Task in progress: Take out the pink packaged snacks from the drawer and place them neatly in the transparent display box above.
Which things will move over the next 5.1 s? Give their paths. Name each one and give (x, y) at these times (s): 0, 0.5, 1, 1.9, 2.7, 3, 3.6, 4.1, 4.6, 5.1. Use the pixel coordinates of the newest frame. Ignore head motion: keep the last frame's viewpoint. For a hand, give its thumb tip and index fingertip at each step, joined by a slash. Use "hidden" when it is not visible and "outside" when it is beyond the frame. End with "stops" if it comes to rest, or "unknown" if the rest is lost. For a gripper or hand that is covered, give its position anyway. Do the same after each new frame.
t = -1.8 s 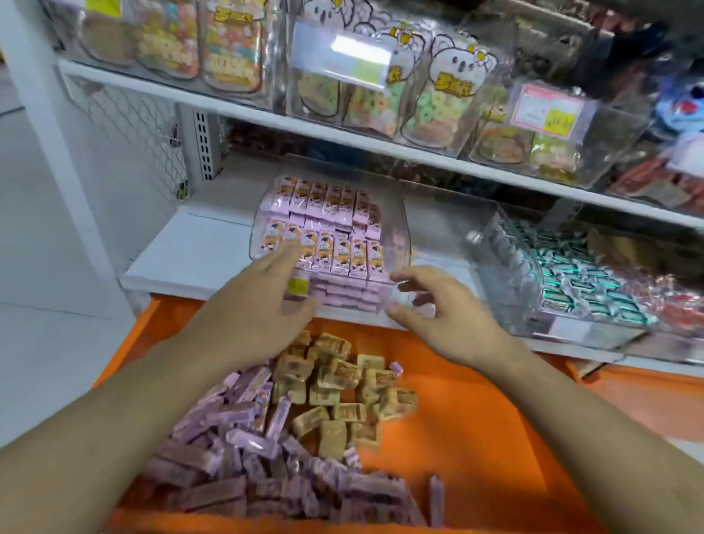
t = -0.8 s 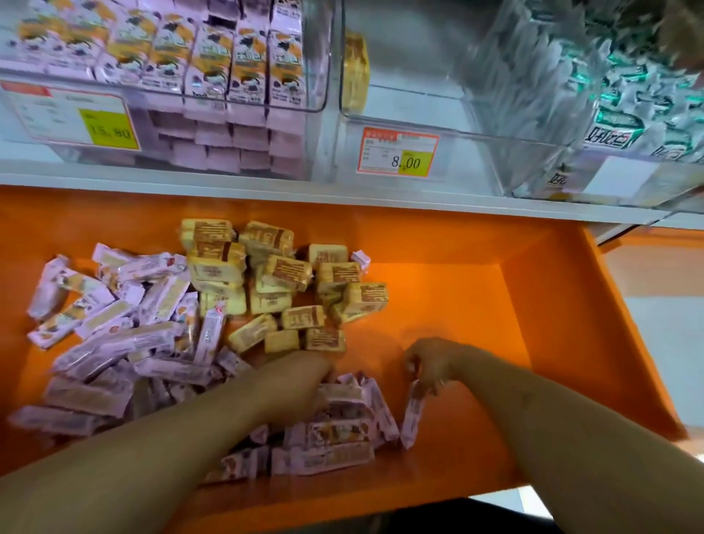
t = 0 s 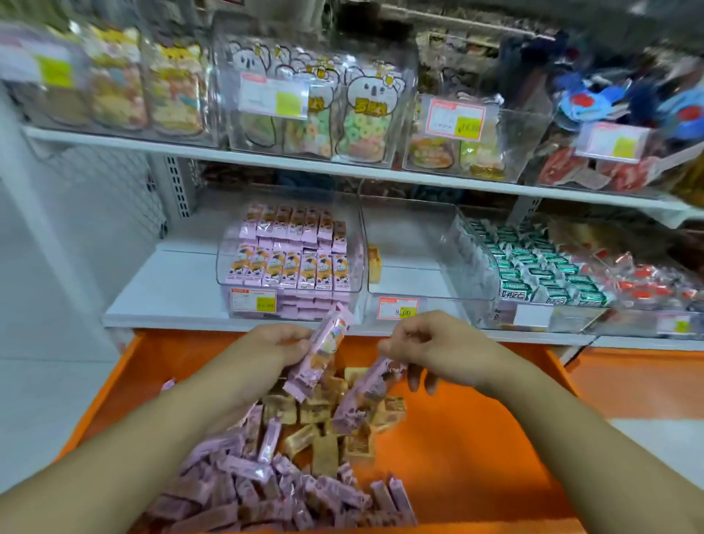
pink snack packet: (319, 352) (331, 338) (326, 319) (326, 291) (338, 225) stops
pink snack packet: (363, 396) (345, 345) (341, 333) (356, 292) (385, 280) (385, 278) (322, 270) (279, 261) (236, 246) (236, 257)
left hand: (308, 348)/(323, 346) (330, 315)/(332, 331) (332, 326)/(325, 294) (341, 332)/(338, 247) (344, 240)/(344, 203) (347, 229)/(347, 207) (327, 274)/(318, 265) (260, 247)/(261, 247) (211, 243)/(213, 230) (206, 263)/(208, 245)
right hand: (380, 345)/(400, 361) (353, 298)/(380, 326) (343, 276)/(355, 302) (351, 283)/(359, 261) (384, 273)/(392, 255) (384, 269)/(388, 254) (322, 259)/(344, 225) (259, 278)/(279, 214) (217, 269)/(227, 223) (234, 284)/(249, 239)

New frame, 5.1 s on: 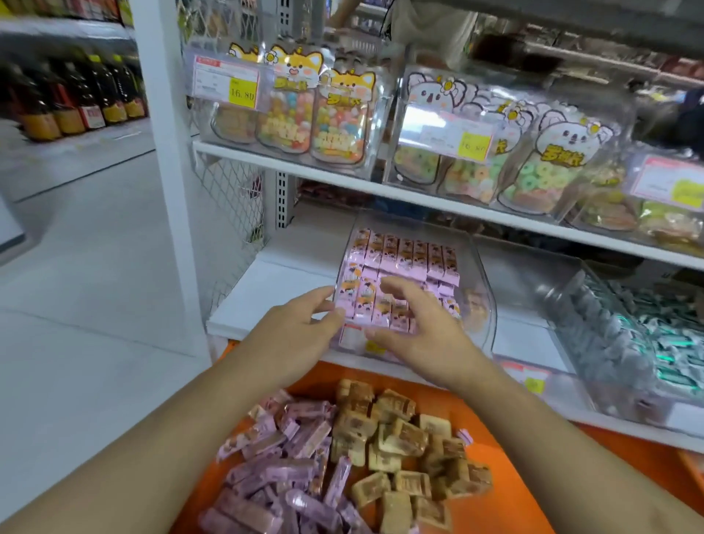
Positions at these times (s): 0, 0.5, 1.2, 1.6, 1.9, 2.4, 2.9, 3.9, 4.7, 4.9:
pink snack packet: hidden hidden (325, 503) (380, 421) (419, 414) (411, 364) (387, 333) (366, 294) (363, 287) (363, 287)
pink snack packet: hidden hidden hidden (410, 443) (442, 418) (437, 367) (411, 338) (383, 295) (380, 288) (380, 288)
left hand: (343, 302)/(338, 278) (350, 513)/(359, 455) (311, 497)/(320, 498) (393, 442)/(381, 449) (482, 450)/(458, 440) (459, 385)/(456, 390) (423, 348)/(401, 358) (365, 323)/(362, 264) (346, 391)/(357, 355) (324, 459)/(325, 432)
right hand: (364, 328)/(378, 277) (402, 520)/(394, 475) outside/(373, 516) (431, 427)/(443, 425) (478, 400)/(494, 404) (453, 399)/(463, 313) (401, 366)/(412, 292) (362, 311)/(378, 260) (383, 439)/(387, 391) (363, 482)/(363, 429)

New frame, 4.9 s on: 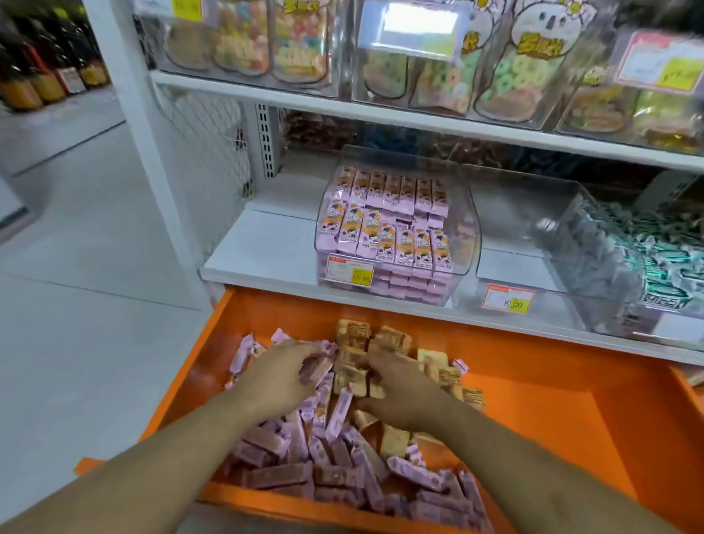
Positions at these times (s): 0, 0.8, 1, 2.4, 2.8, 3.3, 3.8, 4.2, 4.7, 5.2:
pink snack packet: hidden (307, 403) (315, 401) (405, 250) (399, 244) (412, 239) (401, 231) (394, 237) (389, 236) (387, 236)
pink snack packet: hidden (340, 425) (346, 410) (430, 257) (420, 255) (433, 246) (420, 236) (412, 240) (405, 242) (405, 240)
left hand: (318, 382)/(320, 360) (299, 402)/(303, 398) (309, 400)/(315, 393) (439, 255)/(411, 231) (430, 252)/(398, 190) (435, 260)/(423, 205) (407, 256)/(411, 187) (395, 241)/(395, 206) (390, 241)/(395, 214) (393, 249)/(399, 212)
right hand: (355, 399)/(355, 356) (349, 410)/(341, 400) (356, 399)/(353, 383) (415, 298)/(430, 214) (404, 286)/(413, 221) (414, 274)/(430, 222) (403, 257)/(421, 207) (395, 254)/(412, 211) (401, 253)/(407, 217) (419, 253)/(419, 214)

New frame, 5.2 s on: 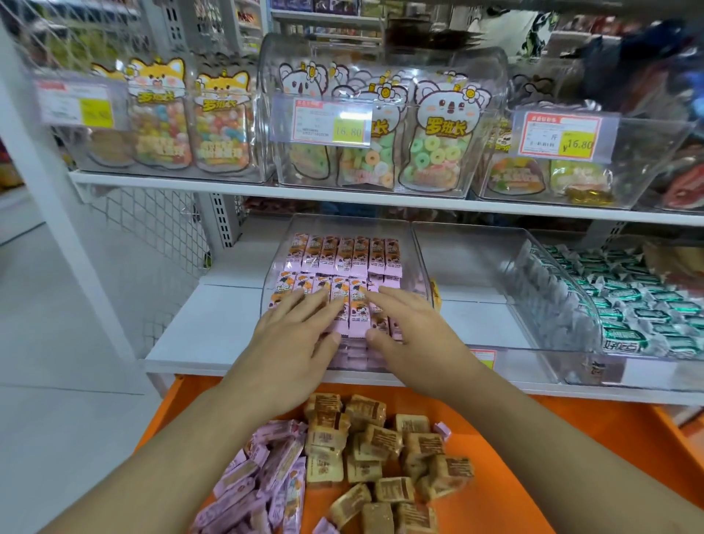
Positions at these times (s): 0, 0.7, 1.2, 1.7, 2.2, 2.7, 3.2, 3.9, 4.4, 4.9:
pink snack packet: hidden outside outside outside (422, 454) (405, 430) (393, 397) (406, 373) (391, 328) (380, 307)
pink snack packet: hidden outside outside outside (498, 500) (437, 444) (423, 412) (427, 381) (419, 333) (399, 311)
left hand: (338, 327)/(343, 285) outside/(392, 513) outside outside (421, 445)/(442, 453) (416, 402)/(448, 425) (420, 405)/(421, 391) (422, 369)/(403, 340) (397, 362)/(407, 302) (385, 329)/(388, 282)
right hand: (368, 326)/(365, 284) outside/(444, 506) outside outside (490, 426)/(488, 416) (423, 353)/(452, 386) (422, 363)/(440, 374) (428, 345)/(447, 346) (409, 379)/(419, 304) (400, 342)/(403, 306)

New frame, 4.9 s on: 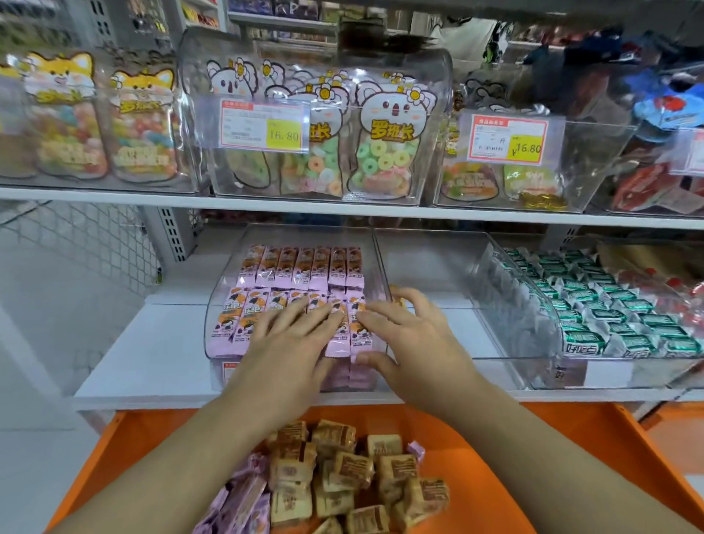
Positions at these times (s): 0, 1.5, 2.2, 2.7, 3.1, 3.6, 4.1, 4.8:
pink snack packet: hidden hidden hidden outside outside (343, 437) (342, 396) (333, 400)
pink snack packet: hidden hidden hidden outside outside (368, 468) (372, 435) (364, 420)
left hand: (342, 348)/(344, 297) (339, 459)/(339, 401) outside outside outside (345, 449)/(350, 462) (349, 416)/(338, 395) (351, 429)/(338, 387)
right hand: (359, 360)/(362, 320) (374, 445)/(374, 406) outside outside (428, 521)/(422, 530) (391, 449)/(390, 413) (422, 436)/(392, 404) (387, 401)/(412, 368)

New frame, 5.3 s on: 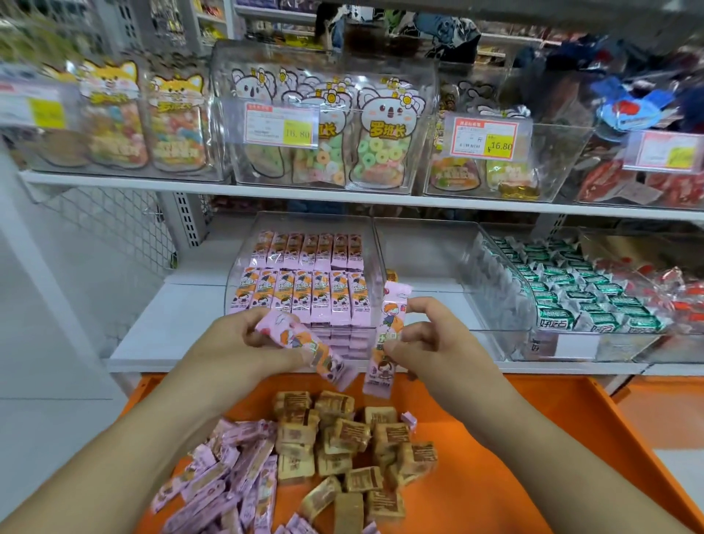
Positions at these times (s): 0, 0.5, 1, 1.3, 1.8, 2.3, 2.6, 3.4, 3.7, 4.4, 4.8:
pink snack packet: (306, 347) (306, 340) (272, 310) (255, 249) (257, 241) stops
pink snack packet: (387, 339) (332, 342) (295, 311) (274, 250) (274, 241) stops
pink snack packet: hidden hidden hidden hidden hidden hidden hidden outside outside (207, 491) (258, 435)
pink snack packet: hidden hidden hidden hidden hidden hidden (233, 434) (233, 434) (225, 431) (240, 433) (294, 447)
left hand: (316, 355)/(296, 322) (310, 321)/(297, 312) (273, 342)/(277, 283) (258, 269)/(259, 224) (261, 253)/(261, 230) (250, 246)/(253, 227) (228, 289)/(228, 256) outside outside (218, 488)/(214, 469) (284, 407)/(277, 396)
right hand: (384, 337)/(398, 307) (334, 330)/(344, 320) (295, 335)/(295, 292) (274, 260)/(269, 235) (271, 247)/(273, 230) (276, 249)/(279, 221) (283, 304)/(279, 273) (281, 529)/(256, 490) (266, 469)/(238, 425) (274, 430)/(269, 416) (310, 413)/(317, 412)

